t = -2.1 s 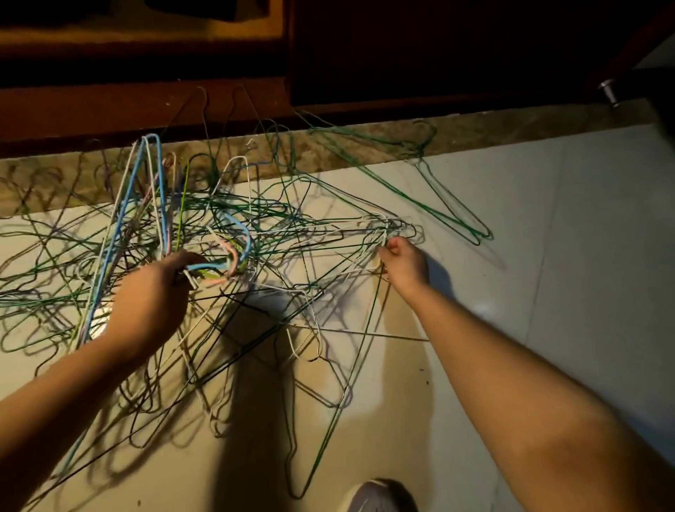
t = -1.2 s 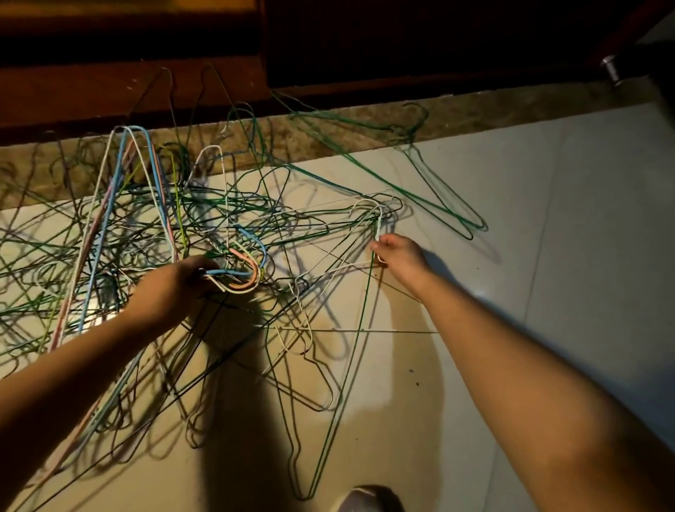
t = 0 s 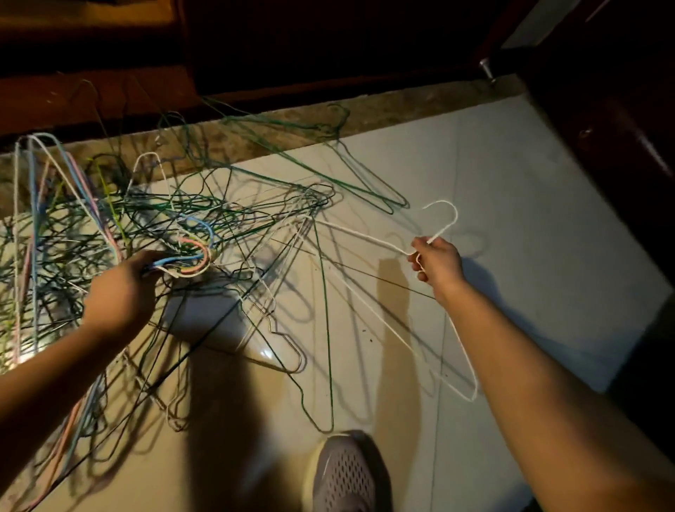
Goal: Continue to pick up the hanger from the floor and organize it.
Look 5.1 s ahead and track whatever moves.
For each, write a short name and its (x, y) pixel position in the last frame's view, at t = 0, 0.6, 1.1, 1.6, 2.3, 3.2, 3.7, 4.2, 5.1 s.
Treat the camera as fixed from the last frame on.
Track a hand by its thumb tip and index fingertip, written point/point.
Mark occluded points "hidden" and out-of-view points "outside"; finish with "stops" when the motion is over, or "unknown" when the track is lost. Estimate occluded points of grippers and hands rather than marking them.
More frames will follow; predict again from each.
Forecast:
bunch of multicolored hangers: (72, 296) outside (60, 348) (109, 337) outside (13, 338) (88, 312) (27, 336) outside
white wire hanger: (401, 290) (353, 285) (177, 312) (153, 334) hidden hidden hidden hidden hidden
white wire hanger: hidden hidden hidden hidden (204, 268) (211, 237) (210, 241) (221, 221) (208, 217)
dark green wire hanger: (295, 317) (295, 317) (295, 317) (295, 317) (295, 317) (208, 342) (222, 324) (239, 371) (246, 384)
left hand: (154, 269)/(161, 255) (94, 290)/(112, 264) (117, 264)/(136, 239) (121, 265)/(126, 239) (35, 296)/(51, 272) (78, 248)/(79, 249) (133, 235)/(131, 232) (114, 267)/(105, 258) outside
right hand: (415, 241)/(413, 245) (362, 215)/(351, 229) (203, 246)/(172, 256) (156, 285)/(142, 247) (257, 270)/(241, 248) (210, 208)/(217, 219) (213, 216)/(215, 222) (211, 180)/(215, 185) (207, 179)/(209, 189)

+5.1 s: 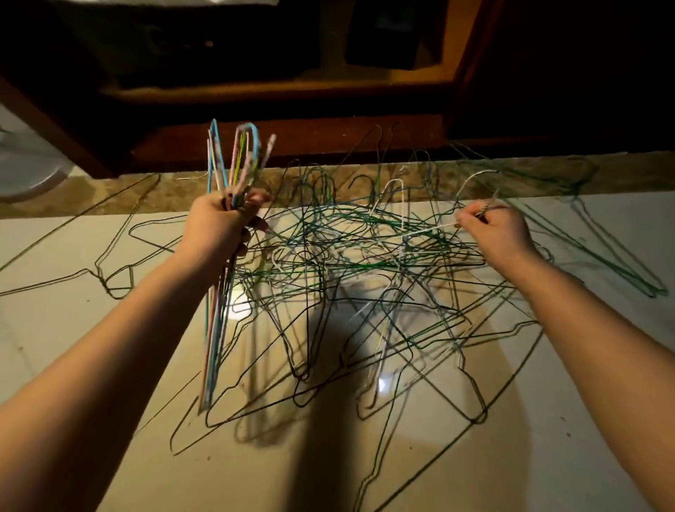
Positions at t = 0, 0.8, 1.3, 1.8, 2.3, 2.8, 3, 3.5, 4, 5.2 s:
bunch of multicolored hangers: (224, 259) (217, 302) (227, 324) (218, 322) (213, 326) (201, 325) (202, 319) (208, 317) (214, 319) (209, 300)
white wire hanger: (443, 243) (441, 262) (443, 267) (442, 268) (445, 265) (450, 255) (446, 262) (433, 284) (423, 286) (416, 266)
dark green wire hanger: (438, 406) (444, 410) (470, 408) (476, 403) stops
left hand: (258, 194)/(270, 196) (249, 287)/(266, 275) (280, 310)/(287, 304) (276, 305)/(279, 299) (274, 311)/(279, 300) (255, 315)/(264, 307) (253, 317)/(262, 306) (258, 310)/(268, 295) (271, 311)/(279, 295) (230, 312)/(261, 310)
right hand: (457, 211)/(452, 219) (452, 217)/(447, 225) (457, 228)/(459, 239) (456, 236)/(453, 238) (459, 230)/(456, 236) (473, 218)/(467, 223) (463, 227)/(458, 236) (442, 261)/(441, 273) (399, 295)/(385, 274) (426, 242)/(427, 235)

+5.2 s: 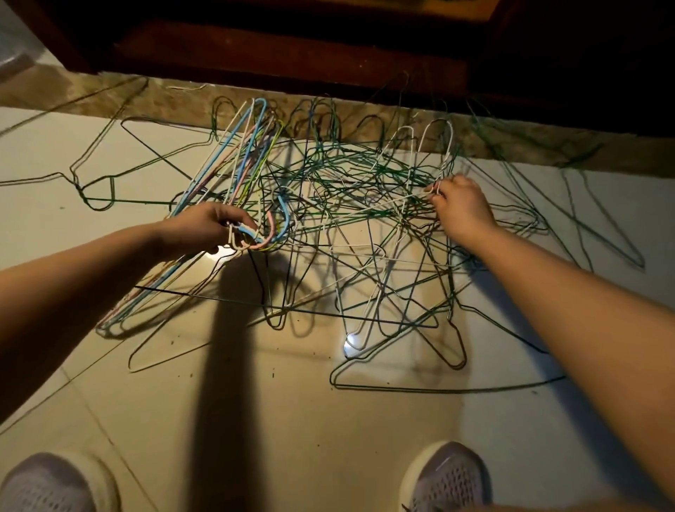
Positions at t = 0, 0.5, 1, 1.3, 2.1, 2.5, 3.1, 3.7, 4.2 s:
bunch of multicolored hangers: (200, 220) (196, 213) (201, 212) (205, 213) (211, 215) (210, 216) (189, 214) (184, 218) (166, 214)
white wire hanger: (417, 216) (396, 249) (409, 223) (406, 222) (406, 230) (393, 228) (400, 228) (420, 218) (487, 217)
left hand: (222, 237)/(255, 238) (218, 230)/(251, 233) (224, 229)/(251, 234) (228, 228)/(253, 232) (234, 233)/(259, 238) (235, 232)/(260, 234) (226, 225)/(252, 219) (225, 233)/(255, 227) (194, 207)/(224, 203)
right hand: (432, 192)/(433, 186) (404, 252)/(400, 247) (419, 212)/(423, 198) (421, 209)/(424, 188) (411, 236)/(407, 214) (394, 225)/(394, 212) (413, 221)/(407, 211) (428, 170)/(436, 195) (498, 162)/(501, 190)

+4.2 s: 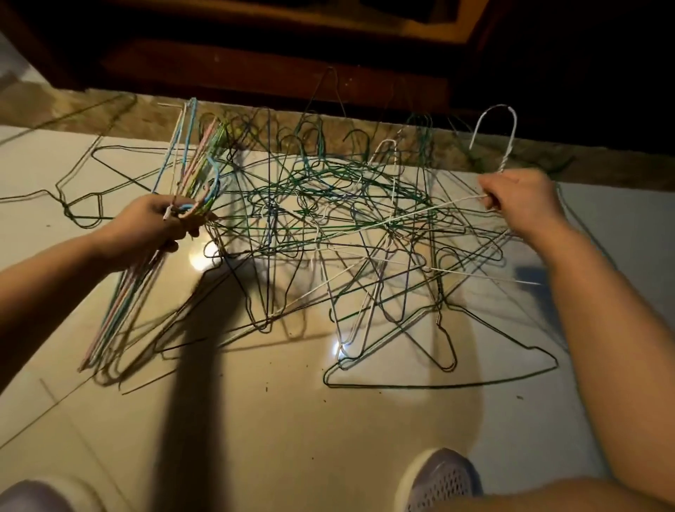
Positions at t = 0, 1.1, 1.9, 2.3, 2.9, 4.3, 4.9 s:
bunch of multicolored hangers: (158, 232) (262, 221) (335, 221) (284, 190) (212, 201) (108, 194) (99, 294)
white wire hanger: (469, 230) outside (367, 228) (300, 203) hidden hidden hidden
white wire hanger: (237, 311) (237, 311) (237, 311) (237, 311) (237, 311) (237, 305) (253, 318)
left hand: (186, 224)/(216, 220) (316, 138)/(323, 133) (351, 159)/(365, 107) (303, 133)/(310, 120) (256, 182)/(265, 168) (143, 200)/(177, 196) (151, 268)/(165, 255)
right hand: (478, 179)/(481, 205) outside (351, 134)/(337, 110) (361, 203)/(352, 193) (371, 239)/(362, 235) (312, 278)/(315, 263) (323, 292)/(319, 292)

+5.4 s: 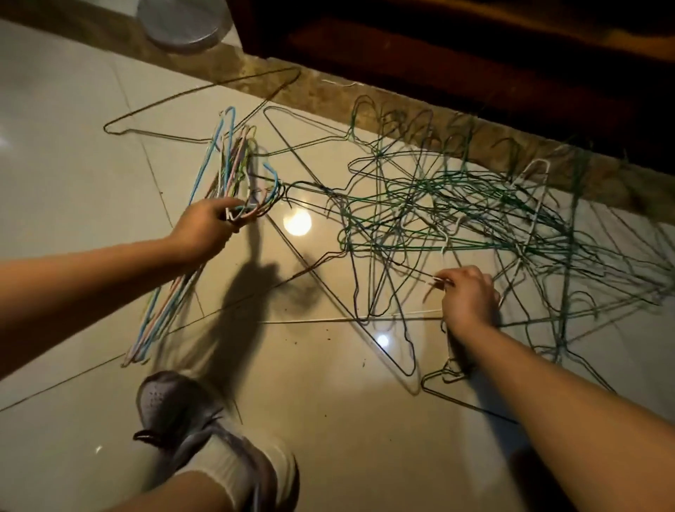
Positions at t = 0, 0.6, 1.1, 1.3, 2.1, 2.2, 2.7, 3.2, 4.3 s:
bunch of multicolored hangers: (202, 232) (195, 253) (227, 238) (223, 235) (215, 225) (215, 222) (220, 216) (215, 222) (211, 220)
white wire hanger: (353, 290) (355, 292) (353, 306) (345, 301) (336, 301) (338, 303) (340, 312) (343, 309) (358, 347)
left hand: (224, 228)/(244, 207) (243, 245)/(255, 238) (279, 230)/(291, 223) (276, 231)/(287, 221) (272, 215)/(281, 203) (272, 210)/(280, 199) (268, 200)/(276, 187) (266, 204)/(273, 191) (257, 198)/(268, 190)
right hand: (456, 282)/(439, 272) (454, 308)/(446, 302) (407, 299)/(406, 291) (393, 286)/(385, 285) (399, 294)/(395, 288) (398, 295)/(393, 291) (390, 304)/(387, 298) (393, 310)/(389, 301) (413, 347)/(404, 336)

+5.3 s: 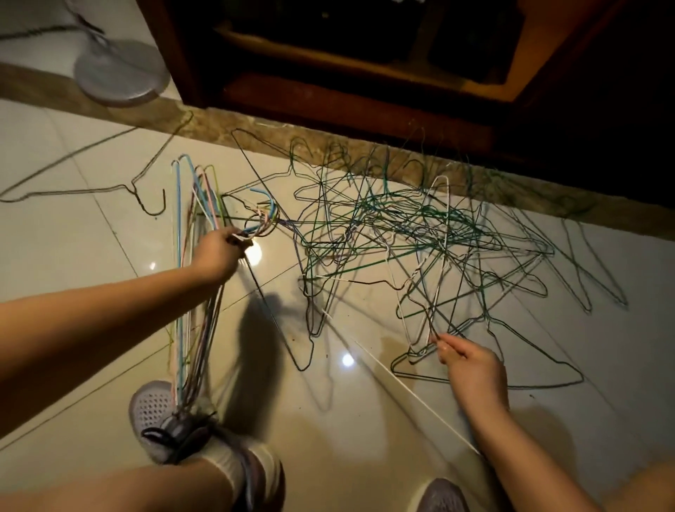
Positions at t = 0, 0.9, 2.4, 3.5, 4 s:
bunch of multicolored hangers: (200, 274) (343, 301) (273, 255) (261, 258) (261, 258)
white wire hanger: (401, 343) (398, 288) hidden hidden hidden
left hand: (239, 244)/(245, 231) (364, 245)/(370, 238) (318, 239)/(317, 227) (312, 244)/(305, 240) (311, 244)/(308, 241)
right hand: (440, 342)/(437, 330) (410, 293)/(404, 279) (412, 316)/(407, 313) (407, 300)/(405, 301) (407, 294)/(403, 299)

